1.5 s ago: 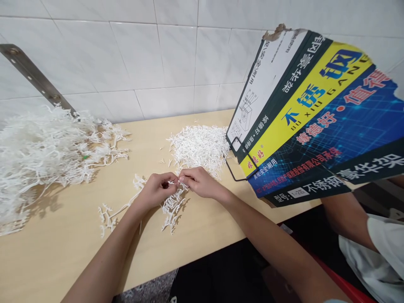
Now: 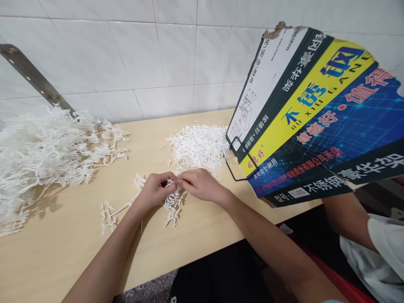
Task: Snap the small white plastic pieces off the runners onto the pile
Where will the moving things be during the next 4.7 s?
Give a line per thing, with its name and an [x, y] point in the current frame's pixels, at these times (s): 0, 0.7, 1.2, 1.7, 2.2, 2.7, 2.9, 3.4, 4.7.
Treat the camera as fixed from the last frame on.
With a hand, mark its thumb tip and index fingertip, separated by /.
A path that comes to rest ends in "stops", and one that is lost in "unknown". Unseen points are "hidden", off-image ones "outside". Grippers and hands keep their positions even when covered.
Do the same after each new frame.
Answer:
left hand: [175, 184]/[176, 188] [182, 184]/[179, 189] [182, 179]/[179, 186] [178, 171]/[175, 173] [180, 177]/[182, 181] [177, 177]/[177, 182] [178, 176]/[179, 181] [179, 175]/[180, 179] [175, 174]/[176, 166]
right hand: [182, 180]/[183, 187] [185, 168]/[181, 166] [180, 171]/[180, 177] [192, 162]/[187, 164] [181, 174]/[180, 179] [189, 164]/[185, 157] [179, 174]/[178, 174] [185, 166]/[184, 155] [179, 173]/[177, 178]

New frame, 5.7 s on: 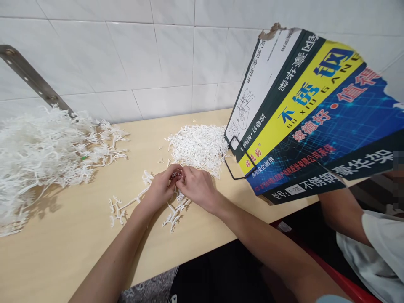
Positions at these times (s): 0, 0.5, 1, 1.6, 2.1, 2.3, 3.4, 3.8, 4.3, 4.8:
white branched plastic runner: [169, 204] [156, 200] [165, 200] [166, 197] stops
left hand: [176, 179]/[183, 171] [161, 173]/[159, 166] [176, 178]/[174, 167] [180, 177]/[172, 182] [178, 175]/[167, 186] [178, 174]/[170, 184] [177, 176]/[172, 185] [176, 172]/[170, 183] [180, 174]/[177, 181] [178, 182]/[172, 189]
right hand: [182, 178]/[183, 176] [190, 168]/[187, 166] [186, 164]/[181, 170] [181, 172]/[179, 174] [191, 163]/[187, 158] [177, 172]/[176, 170] [179, 177]/[178, 179] [186, 164]/[184, 157] [183, 170]/[180, 175] [197, 160]/[194, 165]

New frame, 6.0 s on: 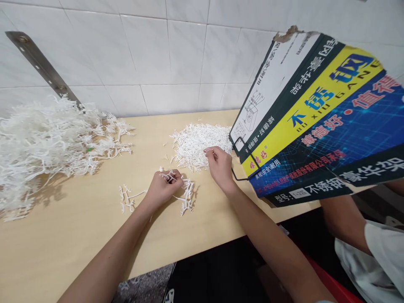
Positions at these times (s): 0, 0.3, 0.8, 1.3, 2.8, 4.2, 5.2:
white branched plastic runner: [172, 194] [171, 191] [172, 191] [172, 192] [168, 190] [69, 242] [118, 242]
left hand: [181, 181]/[179, 184] [180, 171]/[179, 175] [181, 174]/[180, 179] [181, 175]/[180, 179] [181, 169]/[178, 174] [125, 223]/[122, 202] [137, 254]/[146, 257]
right hand: [206, 152]/[201, 155] [185, 168]/[183, 169] [205, 152]/[201, 148] [193, 162]/[192, 169] [189, 165]/[184, 165] [171, 190]/[165, 173] [179, 185]/[182, 190]

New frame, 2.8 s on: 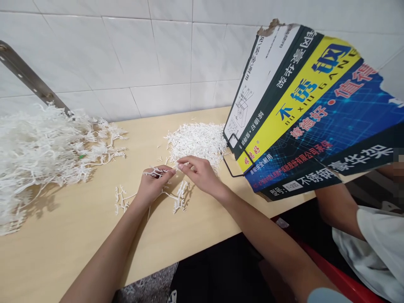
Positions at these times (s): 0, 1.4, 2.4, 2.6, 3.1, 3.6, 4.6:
white branched plastic runner: [164, 191] [64, 251] [114, 247] outside hidden hidden hidden
left hand: [175, 170]/[173, 174] [122, 228]/[118, 207] [135, 258]/[145, 260] outside [116, 285]/[123, 272] [138, 291]/[151, 293] [144, 214]/[150, 211]
right hand: [183, 165]/[179, 165] [167, 191]/[160, 174] [174, 185]/[178, 190] [176, 190]/[193, 193] [174, 195]/[192, 201] [172, 190]/[174, 194] [170, 188]/[166, 186]

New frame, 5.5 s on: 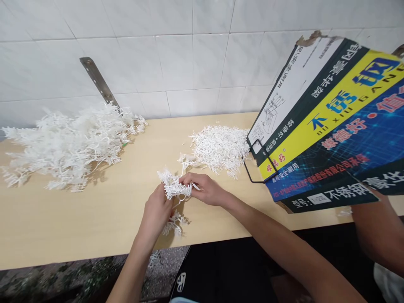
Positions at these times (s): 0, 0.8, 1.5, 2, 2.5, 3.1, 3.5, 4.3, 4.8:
white branched plastic runner with dense tips: [175, 190] [164, 205] [157, 212] [149, 222] [141, 231] [171, 226] [160, 211] stops
left hand: [173, 190]/[176, 189] [158, 189]/[159, 196] [147, 202]/[152, 214] unknown
right hand: [188, 190]/[185, 189] [187, 206]/[177, 194] [189, 179]/[184, 174] [198, 172]/[192, 172] [179, 201]/[180, 195] [183, 194]/[187, 195] [193, 177]/[193, 177] [198, 171]/[200, 172] [197, 168]/[196, 171]

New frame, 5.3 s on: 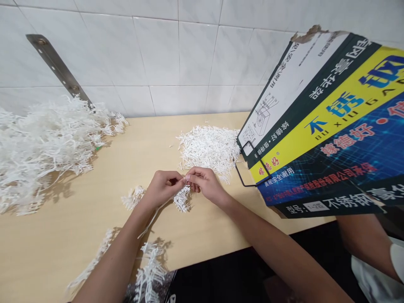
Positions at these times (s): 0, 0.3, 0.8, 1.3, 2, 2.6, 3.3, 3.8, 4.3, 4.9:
white branched plastic runner with dense tips: [143, 232] [146, 232] [145, 231] [146, 224] [147, 225] [147, 226] stops
left hand: [185, 180]/[185, 187] [182, 183]/[179, 190] [179, 173]/[178, 180] [181, 169]/[182, 177] [188, 173]/[185, 175] [187, 175]/[187, 177] [191, 181]/[187, 186] [186, 172]/[183, 172] [192, 177]/[188, 184] [190, 182]/[185, 190]
right hand: [186, 177]/[187, 182] [197, 167]/[195, 172] [191, 172]/[186, 167] [187, 175]/[183, 173] [187, 174]/[184, 171] [188, 171]/[188, 174] [206, 159]/[206, 157] [185, 176]/[182, 175] [191, 176]/[190, 179] [197, 178]/[202, 181]

